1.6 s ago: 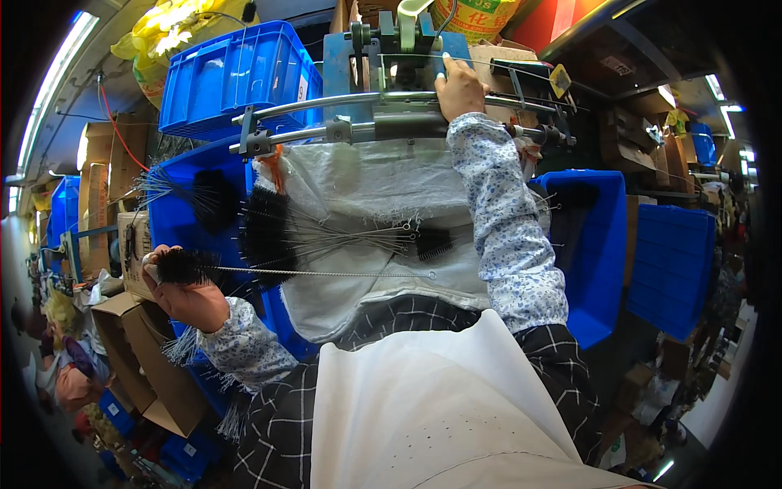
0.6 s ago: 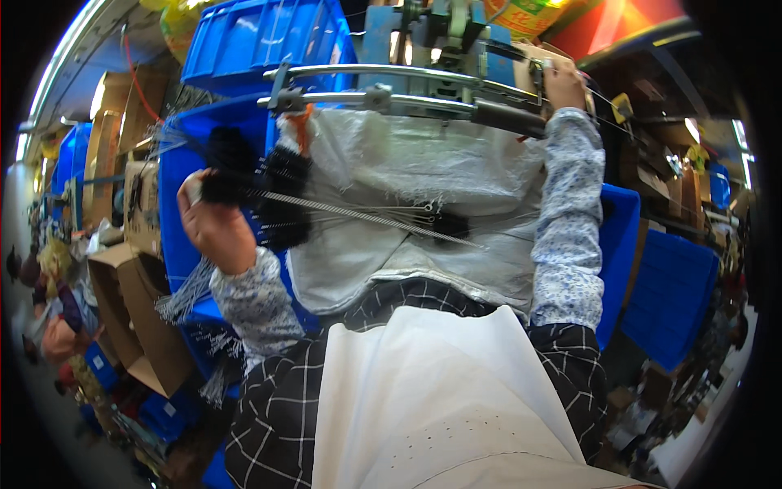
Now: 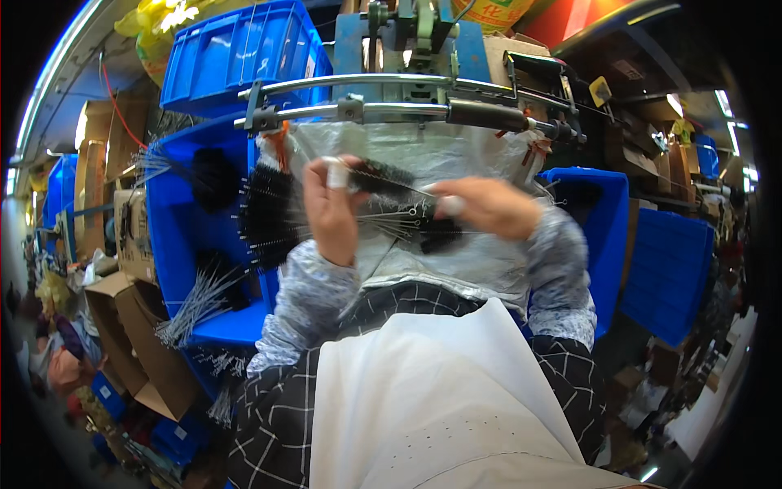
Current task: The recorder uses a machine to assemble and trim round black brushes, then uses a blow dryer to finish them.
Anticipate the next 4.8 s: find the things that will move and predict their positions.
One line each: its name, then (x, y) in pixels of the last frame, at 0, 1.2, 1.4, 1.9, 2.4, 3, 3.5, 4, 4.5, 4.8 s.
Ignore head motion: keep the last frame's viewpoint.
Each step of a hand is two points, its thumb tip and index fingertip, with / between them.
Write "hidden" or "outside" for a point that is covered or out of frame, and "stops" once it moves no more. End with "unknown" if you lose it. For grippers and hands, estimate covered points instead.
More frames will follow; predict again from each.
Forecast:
black wire-handled brush: (384, 180) (470, 48) (472, 47) (447, 44) (437, 42) (418, 39) (414, 39) (421, 40) (408, 38) (411, 38)
black wire-handled brush: hidden (266, 229) (234, 222) (171, 254) (180, 250) stops
machine's sliding metal carriage with yellow end stop: (486, 115) (481, 116) (481, 117) (452, 112) (439, 111) (419, 110) (411, 111) (419, 111) (402, 110) (406, 110)
left hand: (333, 173)/(335, 164) (232, 232)/(232, 233) (192, 226)/(196, 216) (135, 270)/(130, 253) (146, 269)/(137, 253) (146, 263)/(140, 246) stops
right hand: (455, 204)/(441, 190) (492, 59)/(482, 45) (494, 62)/(493, 44) (484, 68)/(490, 50) (472, 66)/(478, 46) (453, 64)/(460, 45) (448, 63)/(454, 45) (454, 65)/(461, 45) (442, 57)/(444, 45) (444, 58)/(447, 47)

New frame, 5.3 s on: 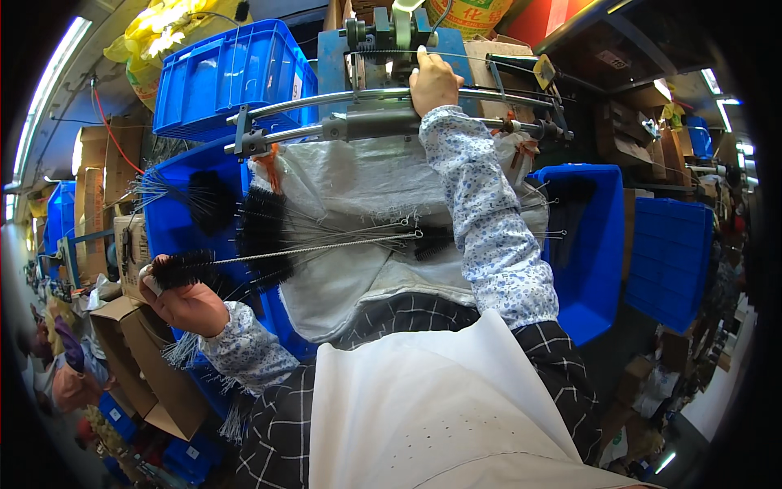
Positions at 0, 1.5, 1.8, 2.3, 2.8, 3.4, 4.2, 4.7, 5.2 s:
black wire-handled brush: (187, 268) (385, 202) (454, 64) (453, 59) (454, 55) (433, 52) (397, 50) (384, 51) (390, 50)
black wire-handled brush: hidden hidden hidden (262, 253) (180, 275) (206, 270) (195, 280) stops
machine's sliding metal carriage with yellow end stop: (385, 123) (468, 122) (468, 122) (468, 122) (469, 121) (444, 122) (404, 121) (387, 123) (396, 121)
left hand: (157, 284)/(145, 267) (335, 201)/(336, 189) (230, 251)/(225, 245) (230, 261)/(231, 259) (140, 292)/(138, 277) (163, 287)/(161, 266) (154, 297)/(155, 278) stops
right hand: (419, 70)/(423, 53) (424, 219)/(415, 212) (468, 91)/(465, 76) (474, 72)/(472, 61) (476, 64)/(464, 50) (469, 75)/(474, 56) (436, 73)/(440, 52) (421, 69)/(424, 52) (429, 71)/(432, 52)

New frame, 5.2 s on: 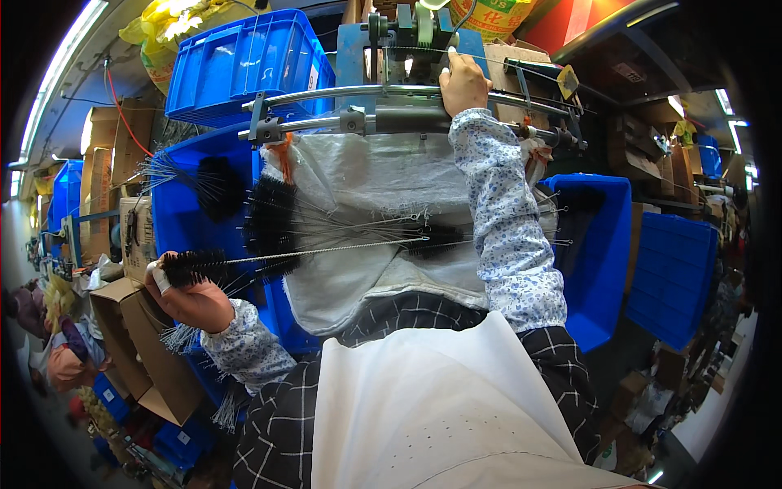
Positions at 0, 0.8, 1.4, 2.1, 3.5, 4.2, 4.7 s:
black wire-handled brush: (409, 48) (435, 50) (503, 55) hidden hidden hidden hidden
black wire-handled brush: (198, 267) (206, 259) (232, 225) (470, 74) (447, 53) (418, 48) (406, 48)
black wire-handled brush: hidden hidden hidden hidden (147, 280) (170, 267) (179, 260)
machine's sliding metal carriage with yellow end stop: (413, 119) (440, 119) (483, 125) (483, 125) (453, 121) (422, 121) (404, 121)
left hand: (155, 280)/(157, 263) (166, 266)/(164, 250) (193, 232)/(189, 218) (226, 222)/(220, 215) (130, 291)/(116, 283) (147, 282)/(138, 269) (157, 269)/(146, 258)
right hand: (447, 71)/(452, 52) (468, 74)/(474, 55) (546, 79)/(542, 69) (481, 94)/(478, 79) (481, 76)/(488, 58) (455, 73)/(461, 54) (441, 66)/(443, 57)

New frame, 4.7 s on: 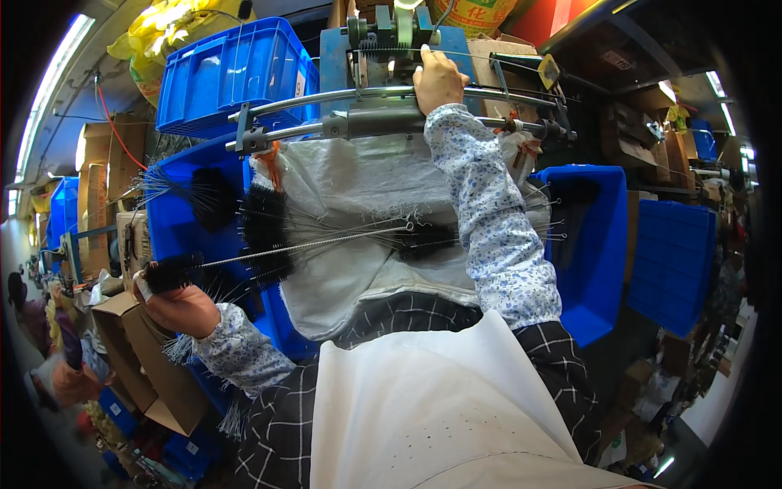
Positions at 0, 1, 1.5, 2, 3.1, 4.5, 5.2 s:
black wire-handled brush: (387, 49) (485, 57) hidden hidden hidden hidden hidden
black wire-handled brush: (175, 273) (231, 224) (385, 155) (453, 57) (453, 58) (416, 50) (385, 48)
black wire-handled brush: hidden hidden hidden (261, 234) (162, 284) (161, 284) (169, 275)
machine's sliding metal carriage with yellow end stop: (387, 122) (468, 121) (468, 121) (468, 121) (468, 121) (427, 119) (387, 122)
left hand: (154, 282)/(142, 272) (199, 229)/(194, 216) (275, 220)/(277, 206) (237, 232)/(239, 231) (135, 309)/(128, 292) (133, 309)/(126, 290) (138, 298)/(131, 281)
right hand: (423, 65)/(424, 55) (533, 89)/(528, 80) (420, 151)/(412, 145) (472, 68)/(471, 58) (473, 70)/(472, 59) (453, 72)/(459, 53) (418, 71)/(424, 51)

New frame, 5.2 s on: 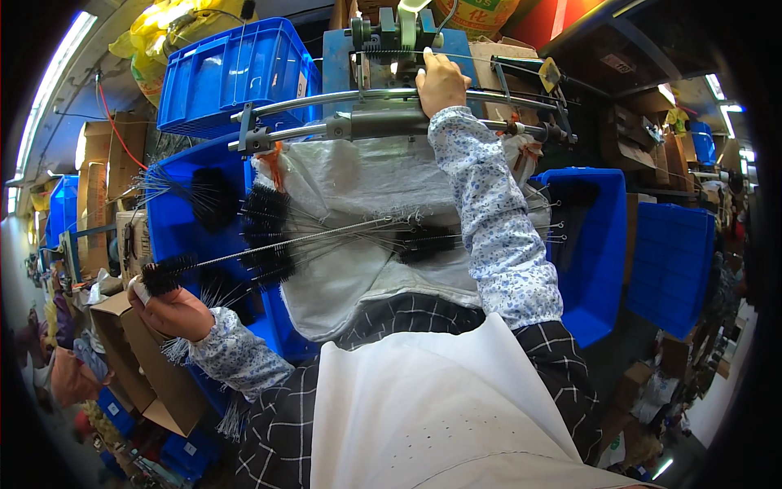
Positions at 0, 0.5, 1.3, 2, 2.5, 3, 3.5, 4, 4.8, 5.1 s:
black wire-handled brush: (390, 50) (435, 52) (453, 175) hidden hidden hidden hidden hidden hidden hidden
black wire-handled brush: (171, 273) (174, 269) (278, 209) (453, 60) (448, 54) (445, 52) (424, 52) (400, 50) (401, 51) (431, 52)
black wire-handled brush: hidden hidden hidden (269, 216) (234, 214) (202, 221) (157, 274) (182, 266) (187, 259) (179, 264)
machine's sliding metal carriage with yellow end stop: (391, 123) (443, 120) (463, 123) (463, 123) (463, 121) (455, 123) (433, 121) (407, 122) (402, 122) (439, 121)
left hand: (139, 295)/(132, 278) (142, 293)/(133, 277) (237, 213)/(235, 195) (241, 213)/(242, 209) (200, 215)/(203, 206) (169, 217)/(173, 214) (126, 294)/(119, 278) (144, 280)/(143, 266) (149, 283)/(140, 263) (144, 294)/(135, 270)
right hand: (423, 73)/(428, 53) (467, 75)/(473, 57) (520, 161)/(507, 145) (470, 70)/(469, 60) (469, 64)/(459, 49) (479, 77)/(486, 60) (460, 75)/(467, 56) (439, 73)/(444, 54) (434, 73)/(439, 54) (464, 75)/(470, 58)

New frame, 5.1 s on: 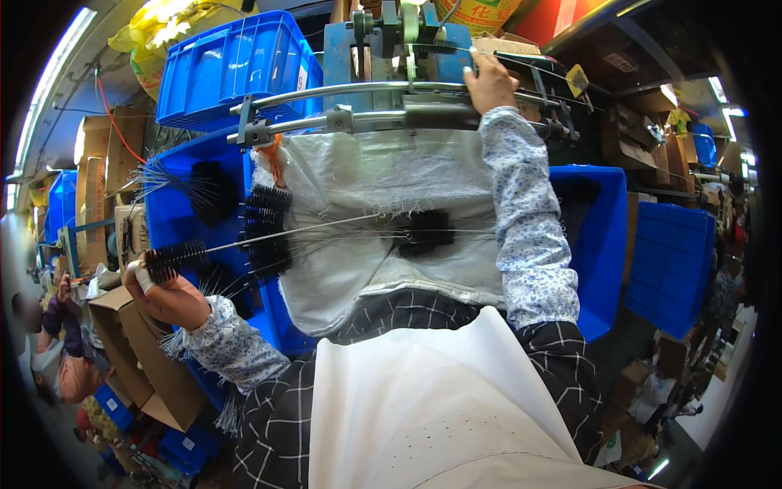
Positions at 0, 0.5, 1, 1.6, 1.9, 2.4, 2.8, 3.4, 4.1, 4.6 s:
black wire-handled brush: (434, 46) (484, 53) hidden hidden hidden hidden hidden hidden hidden hidden
black wire-handled brush: (176, 258) (217, 216) (386, 196) (456, 53) (455, 53) (457, 49) (435, 47) (411, 44) (414, 44) (471, 48)
black wire-handled brush: hidden hidden hidden (266, 239) (242, 233) (143, 267) (171, 261) (165, 266) (173, 259) (207, 223)
machine's sliding metal carriage with yellow end stop: (441, 115) (472, 117) (472, 117) (472, 117) (472, 117) (469, 118) (442, 115) (417, 116) (419, 115) (481, 118)
left hand: (141, 288)/(132, 264) (178, 228)/(176, 211) (327, 206)/(333, 191) (244, 244)/(242, 247) (206, 234)/(209, 233) (121, 284)/(111, 274) (139, 279)/(128, 266) (137, 281)/(129, 266) (142, 274)/(136, 259) (167, 233)/(168, 221)
right hand: (467, 70)/(473, 53) (533, 70)/(530, 65) (412, 188)/(404, 180) (474, 66)/(472, 56) (475, 67)/(470, 54) (487, 72)/(496, 53) (470, 70)/(476, 52) (447, 68)/(454, 49) (451, 69)/(456, 50) (513, 59)/(519, 52)

